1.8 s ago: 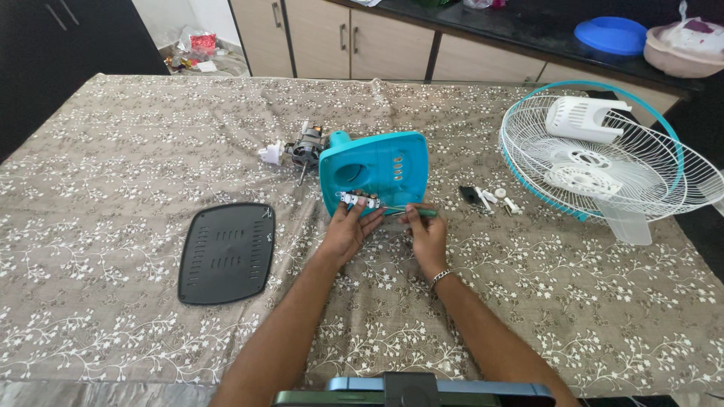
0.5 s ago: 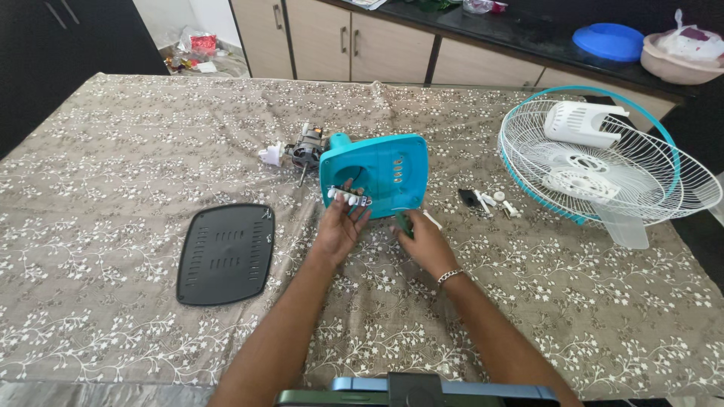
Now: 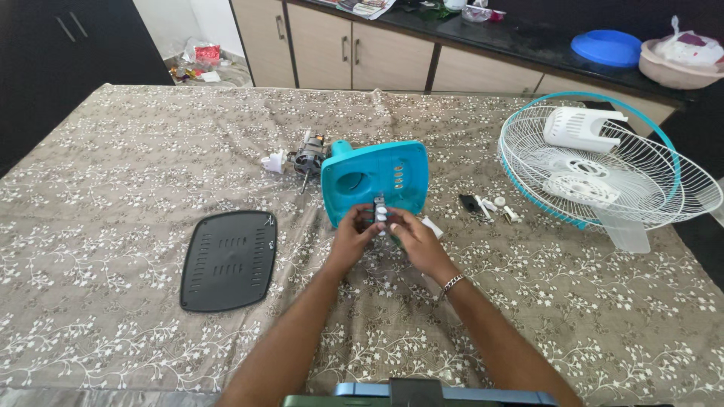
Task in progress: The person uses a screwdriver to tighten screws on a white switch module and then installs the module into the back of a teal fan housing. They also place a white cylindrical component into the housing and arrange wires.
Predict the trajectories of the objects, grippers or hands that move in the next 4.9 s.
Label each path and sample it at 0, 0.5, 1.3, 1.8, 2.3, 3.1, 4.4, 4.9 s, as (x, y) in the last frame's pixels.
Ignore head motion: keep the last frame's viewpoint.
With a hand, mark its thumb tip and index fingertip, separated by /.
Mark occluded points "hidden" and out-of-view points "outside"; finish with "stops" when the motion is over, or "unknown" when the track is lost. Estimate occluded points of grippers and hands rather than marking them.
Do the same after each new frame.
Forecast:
teal fan base housing: (376, 181) (373, 181) (357, 199) (361, 203) (358, 194) stops
black switch module with white buttons: (380, 213) (398, 215) (413, 218) (408, 203) (414, 212) (396, 213) (391, 225) (391, 226)
left hand: (381, 225)/(373, 207) (367, 208)/(347, 192) (311, 203)/(293, 176) (379, 184)/(382, 146) (398, 244)/(406, 220) (388, 240)/(383, 220) (384, 208)/(383, 204) (386, 209)/(385, 204)
right hand: (393, 226)/(389, 211) (407, 215)/(405, 209) (401, 218)/(406, 195) (406, 202)/(410, 201) (410, 206)/(414, 200) (394, 210)/(401, 197) (385, 227)/(389, 206) (386, 229)/(389, 209)

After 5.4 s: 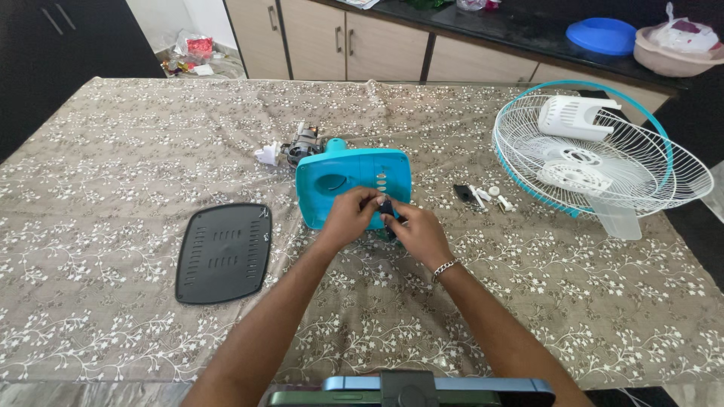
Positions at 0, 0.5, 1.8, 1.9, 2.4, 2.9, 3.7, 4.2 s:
black switch module with white buttons: (387, 216) (386, 217) (388, 213) (389, 213) (387, 216) (409, 210) (416, 204) (398, 200)
left hand: (380, 200)/(381, 196) (380, 203)/(380, 200) (382, 205)/(385, 206) (382, 205)/(386, 205) (384, 212)/(384, 210) (393, 201)/(389, 188) (402, 226)/(403, 215) (376, 193)/(370, 181)
right hand: (382, 218)/(386, 200) (381, 217)/(384, 201) (398, 210)/(393, 211) (397, 210)/(391, 211) (394, 212)/(389, 218) (427, 192)/(405, 200) (436, 186)/(411, 192) (397, 200)/(401, 183)

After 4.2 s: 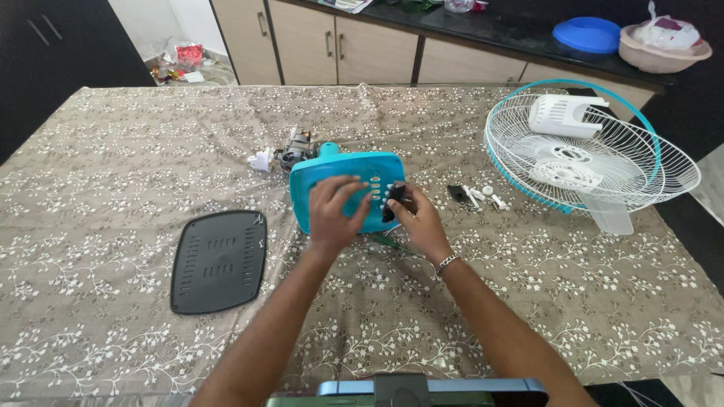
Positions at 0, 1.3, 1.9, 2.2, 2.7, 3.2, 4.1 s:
black switch module with white buttons: (393, 202) (381, 189) stops
left hand: (370, 196)/(364, 184) (351, 155)/(347, 138) (254, 251)/(251, 237) (261, 249)/(258, 241) (254, 231)/(254, 229) (355, 218)/(356, 213) (366, 197)/(384, 171)
right hand: (391, 203)/(395, 185) (375, 192)/(395, 182) (358, 212)/(370, 206) (350, 225)/(362, 224) (351, 230)/(355, 227) (369, 219)/(362, 212) (413, 202)/(406, 205)

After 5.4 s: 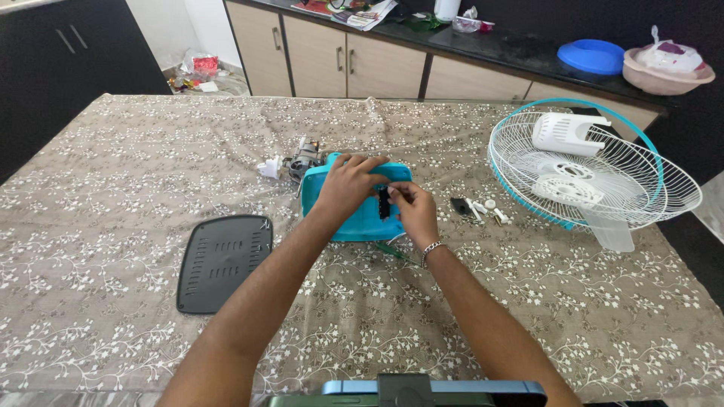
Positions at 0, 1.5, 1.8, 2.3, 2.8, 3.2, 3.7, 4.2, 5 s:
right hand: (391, 190)/(389, 190) (387, 188)/(395, 192) (388, 187)/(394, 186) (384, 187)/(391, 186) (382, 191)/(392, 186) (386, 196)/(393, 186) (394, 204)/(388, 202) (378, 269)/(378, 263) (388, 270)/(381, 268)

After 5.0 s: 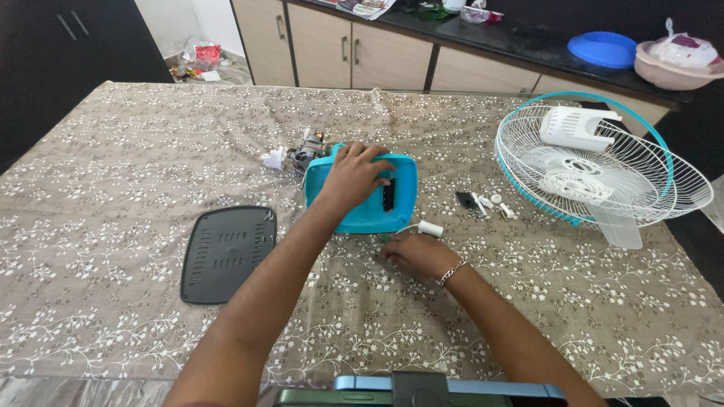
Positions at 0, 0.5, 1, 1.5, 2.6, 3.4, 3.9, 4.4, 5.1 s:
green-handled screwdriver: (396, 242) (396, 242) (396, 242) (396, 242) (396, 242) (391, 238) (396, 223) (413, 204) (407, 203)
right hand: (393, 261)/(385, 259) (386, 241)/(384, 237) (395, 180)/(395, 180) (393, 178)/(395, 178) (393, 178)/(406, 179) (392, 250)/(403, 240) (396, 233)/(400, 227) (402, 206)/(411, 194) (396, 207)/(406, 196)

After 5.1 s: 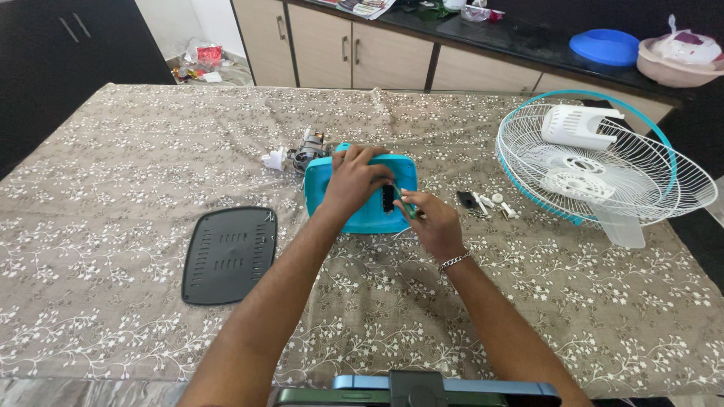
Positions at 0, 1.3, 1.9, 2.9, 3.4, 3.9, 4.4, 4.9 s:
green-handled screwdriver: (407, 206) (408, 206) (406, 201) (402, 194) (391, 193) (391, 199) (390, 203) (393, 192)
right hand: (397, 209)/(406, 198) (398, 206)/(408, 199) (399, 206)/(406, 191) (409, 213)/(398, 202) (399, 217)/(385, 204) (396, 220)/(389, 205) stops

